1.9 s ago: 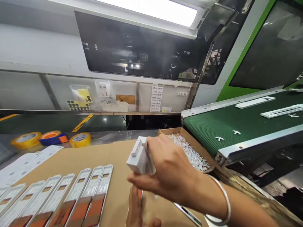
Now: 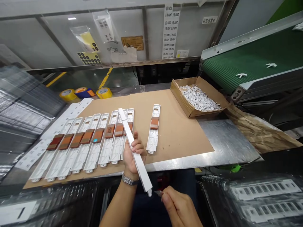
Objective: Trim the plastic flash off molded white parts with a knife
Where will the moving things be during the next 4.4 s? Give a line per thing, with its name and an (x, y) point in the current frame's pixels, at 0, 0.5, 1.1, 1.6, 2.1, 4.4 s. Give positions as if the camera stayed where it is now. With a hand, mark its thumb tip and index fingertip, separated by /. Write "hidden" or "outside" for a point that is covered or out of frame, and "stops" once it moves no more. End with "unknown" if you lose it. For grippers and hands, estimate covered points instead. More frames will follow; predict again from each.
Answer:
long white molded plastic part: (135, 151) (135, 151) (138, 149) (133, 139) (126, 139) (140, 139)
craft knife with pale handle: (162, 195) (161, 195) (162, 196) (183, 183) (177, 176) hidden
left hand: (131, 139)/(135, 134) (131, 138)/(137, 133) (132, 137)/(139, 132) (139, 141)/(137, 135) (140, 143)/(128, 139) (147, 135)/(141, 139)
right hand: (164, 194)/(167, 209) (161, 193)/(167, 208) (161, 195)/(167, 211) (184, 186)/(176, 172) (179, 184)/(176, 168) unknown

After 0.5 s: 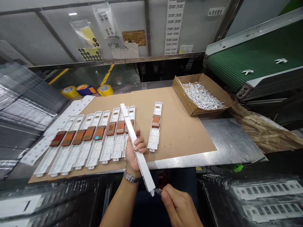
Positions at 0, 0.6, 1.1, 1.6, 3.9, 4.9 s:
long white molded plastic part: (136, 149) (139, 147) (134, 137) (127, 137) (141, 137) (146, 136)
craft knife with pale handle: (162, 194) (164, 194) (185, 182) (179, 175) hidden (171, 178)
left hand: (133, 136)/(138, 131) (133, 135)/(140, 130) (140, 139)/(138, 133) (141, 141)/(129, 137) (148, 134)/(143, 137) (151, 131)/(146, 131)
right hand: (162, 192)/(169, 206) (162, 193)/(168, 210) (186, 185)/(178, 171) (181, 183)/(178, 167) unknown

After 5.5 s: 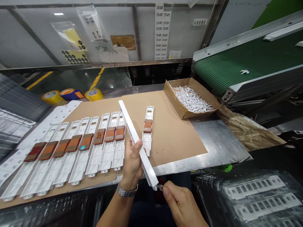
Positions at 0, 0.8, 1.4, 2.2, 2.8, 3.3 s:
long white molded plastic part: (138, 144) (134, 148) (113, 143) (114, 143) (160, 157) (167, 149)
craft knife with pale handle: (163, 189) (170, 182) (168, 174) (167, 173) (193, 161) (188, 143)
left hand: (144, 138)/(138, 137) (133, 140)/(132, 136) (137, 143)/(114, 141) (138, 142)/(115, 141) (160, 157)/(157, 143) (163, 162)/(162, 147)
right hand: (163, 187)/(169, 203) (171, 188)/(165, 174) (169, 181)/(168, 168) (169, 179)/(168, 168) (193, 165)/(190, 158) (188, 146)/(186, 139)

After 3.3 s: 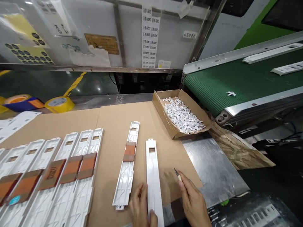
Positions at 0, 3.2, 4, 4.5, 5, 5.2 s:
long white molded plastic part: (153, 186) hidden (201, 204) (155, 181) stops
craft knife with pale handle: (179, 178) (172, 135) (171, 159) (170, 174) (165, 176) (165, 178)
right hand: (180, 184)/(177, 172) (164, 141)/(167, 143) unknown

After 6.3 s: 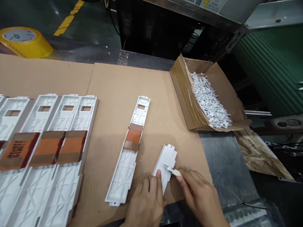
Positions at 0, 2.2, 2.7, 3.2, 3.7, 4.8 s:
long white molded plastic part: (161, 175) outside outside outside outside hidden
craft knife with pale handle: (178, 173) outside outside outside outside outside
left hand: (157, 193)/(159, 171) outside outside outside outside unknown

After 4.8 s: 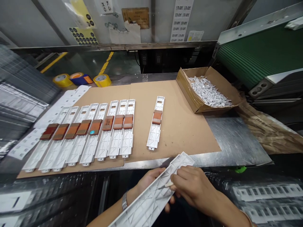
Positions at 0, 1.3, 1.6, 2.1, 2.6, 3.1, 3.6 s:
long white molded plastic part: hidden (136, 131) (151, 128) (151, 130) (151, 137) (152, 145) (154, 149)
craft knife with pale handle: (169, 184) (201, 140) stops
orange taped weight block: (157, 117) (157, 117) (157, 118) (161, 108) (155, 139) (155, 150) (154, 161)

